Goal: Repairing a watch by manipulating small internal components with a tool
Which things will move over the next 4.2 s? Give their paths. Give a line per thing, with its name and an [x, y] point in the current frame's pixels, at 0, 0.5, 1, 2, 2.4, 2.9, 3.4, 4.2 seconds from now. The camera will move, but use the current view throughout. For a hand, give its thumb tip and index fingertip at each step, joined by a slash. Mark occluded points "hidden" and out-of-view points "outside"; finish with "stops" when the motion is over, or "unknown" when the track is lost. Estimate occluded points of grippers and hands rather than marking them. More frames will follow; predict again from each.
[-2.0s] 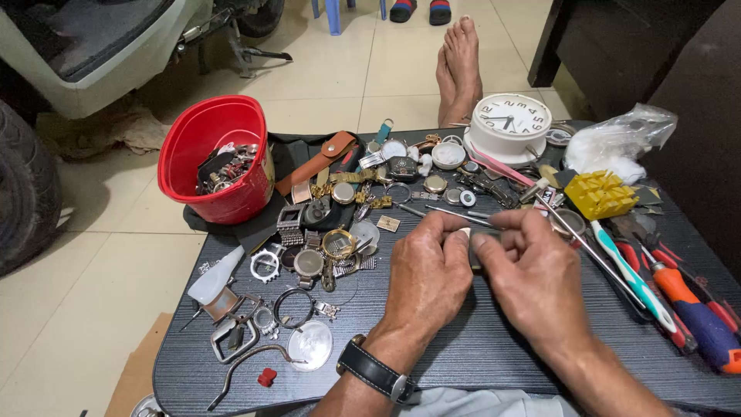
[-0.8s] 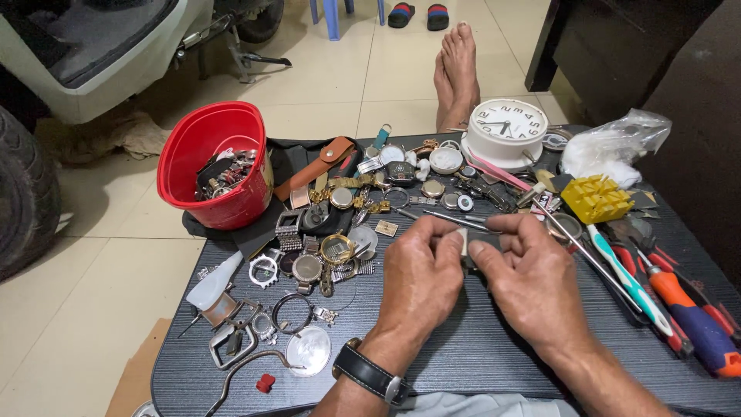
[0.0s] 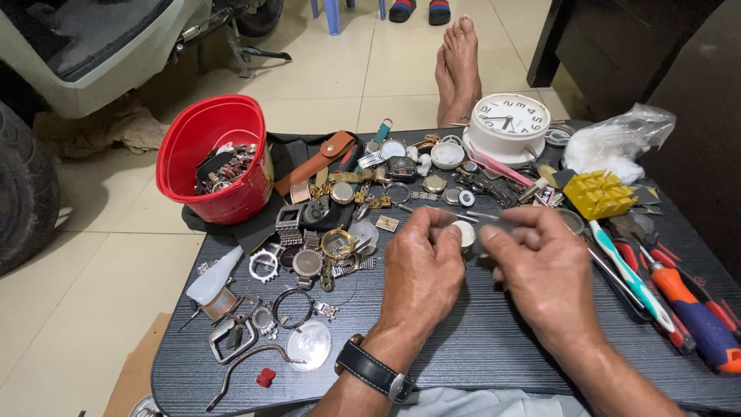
grey and yellow sandpaper piece: [491, 228] [478, 229] [481, 228] [483, 223] [492, 221] [489, 230] [483, 227] [476, 232]
left hand: [454, 231]/[455, 226] [454, 237]/[458, 231] [456, 234]/[465, 234] [455, 237]/[463, 237] [450, 232]/[458, 226] [460, 238]/[467, 237] [458, 236]/[465, 240] [452, 232]/[455, 231]
right hand: [488, 239]/[500, 221] [474, 241]/[484, 230] [482, 236]/[493, 224] [483, 235]/[494, 230] [492, 236]/[503, 224] [490, 237]/[497, 223] [482, 240]/[492, 223] [475, 248]/[483, 232]

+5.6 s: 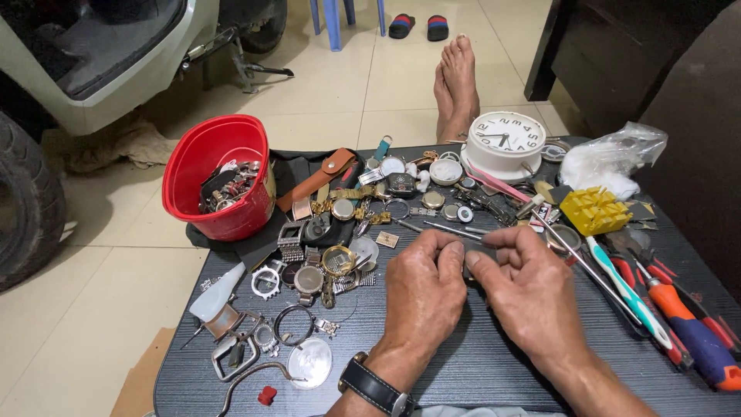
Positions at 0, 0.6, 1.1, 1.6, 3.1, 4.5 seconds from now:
right hand: [474, 264]/[484, 248] [485, 253]/[494, 237] [488, 253]/[497, 236] [482, 260]/[489, 243] [481, 250]/[491, 238] [484, 258]/[492, 229]

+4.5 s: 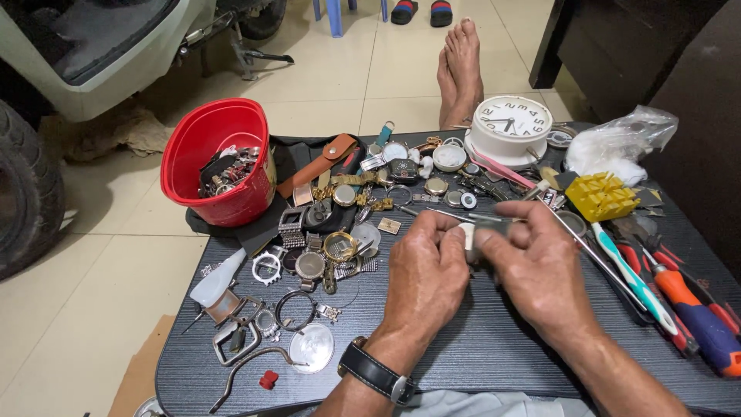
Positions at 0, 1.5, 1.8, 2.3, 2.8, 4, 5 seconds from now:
left hand: [456, 235]/[459, 234] [454, 235]/[453, 221] [458, 236]/[466, 229] [458, 238]/[462, 234] [455, 242]/[460, 220] [464, 241]/[469, 230] [466, 241]/[479, 232]
right hand: [486, 242]/[495, 213] [494, 236]/[497, 220] [488, 237]/[493, 219] [486, 236]/[495, 229] [490, 232]/[501, 217] [489, 229]/[503, 206] [497, 231]/[512, 204]

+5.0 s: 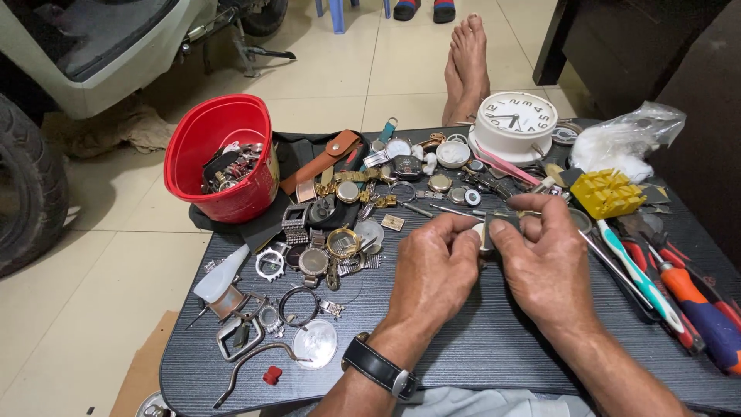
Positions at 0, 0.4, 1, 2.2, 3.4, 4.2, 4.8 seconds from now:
left hand: [468, 238]/[481, 228] [468, 236]/[474, 235] [463, 233]/[468, 233] [460, 230]/[462, 225] [461, 232]/[464, 227] [464, 234]/[467, 233] [463, 236]/[452, 207]
right hand: [500, 228]/[515, 200] [493, 232]/[504, 210] [491, 237]/[496, 216] [517, 235]/[498, 223] [489, 236]/[502, 228] stops

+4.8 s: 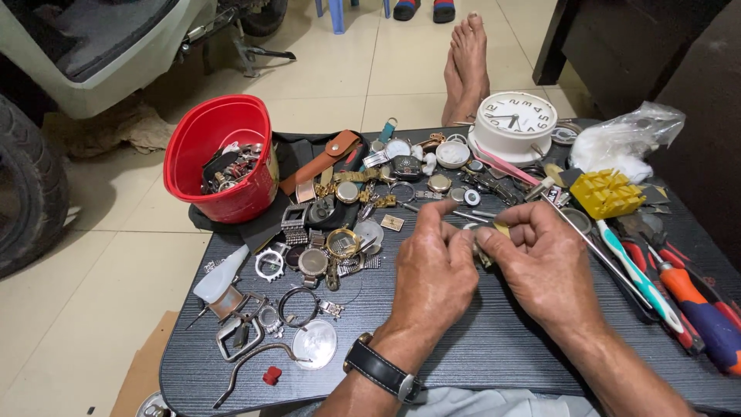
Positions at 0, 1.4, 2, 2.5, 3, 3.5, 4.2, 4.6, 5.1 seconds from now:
grey and yellow sandpaper piece: [498, 229] [513, 217] [505, 221] [502, 220] [497, 220] [507, 222] [501, 221] [500, 222] [509, 218]
left hand: [463, 236]/[452, 207] [475, 242]/[478, 243] [466, 234]/[466, 232] [466, 234]/[467, 235] [464, 232]/[465, 230] [466, 231]/[473, 240] [461, 234]/[466, 237] [460, 233]/[472, 234] [469, 241]/[480, 231]
right hand: [486, 239]/[498, 227] [500, 230]/[511, 214] [492, 231]/[506, 218] [488, 232]/[504, 216] [486, 235]/[496, 217] [496, 234]/[504, 218] [488, 227]/[504, 217] [487, 228]/[505, 214] [491, 221]/[511, 208]

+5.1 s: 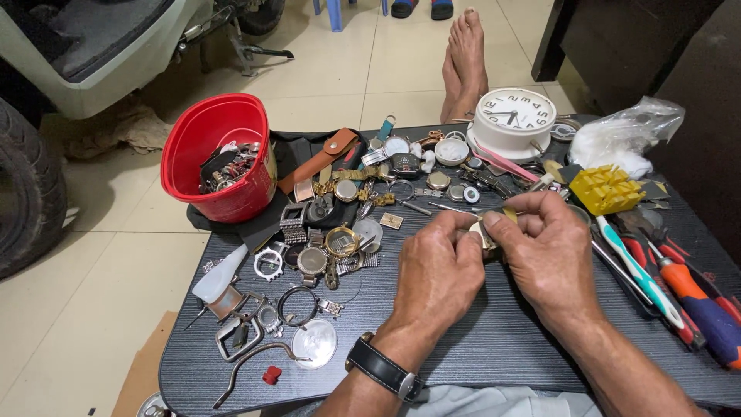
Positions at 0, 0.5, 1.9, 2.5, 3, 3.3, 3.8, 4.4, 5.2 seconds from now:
grey and yellow sandpaper piece: [508, 215] [499, 222] [504, 221] [500, 221] [501, 227] [503, 224] [494, 227] [493, 226] [499, 223]
left hand: [468, 239]/[479, 229] [455, 232]/[468, 224] [460, 235]/[478, 230] [455, 236]/[472, 228] [460, 234]/[467, 233] [459, 232]/[470, 230] [456, 233]/[448, 212] [452, 231]/[442, 205] [460, 233]/[463, 224]
right hand: [490, 218]/[510, 205] [486, 229]/[503, 213] [487, 225]/[507, 212] [487, 224]/[502, 210] [487, 232]/[503, 218] [488, 232]/[503, 216] [481, 242]/[497, 219] [479, 242]/[495, 219] [486, 238]/[500, 214]

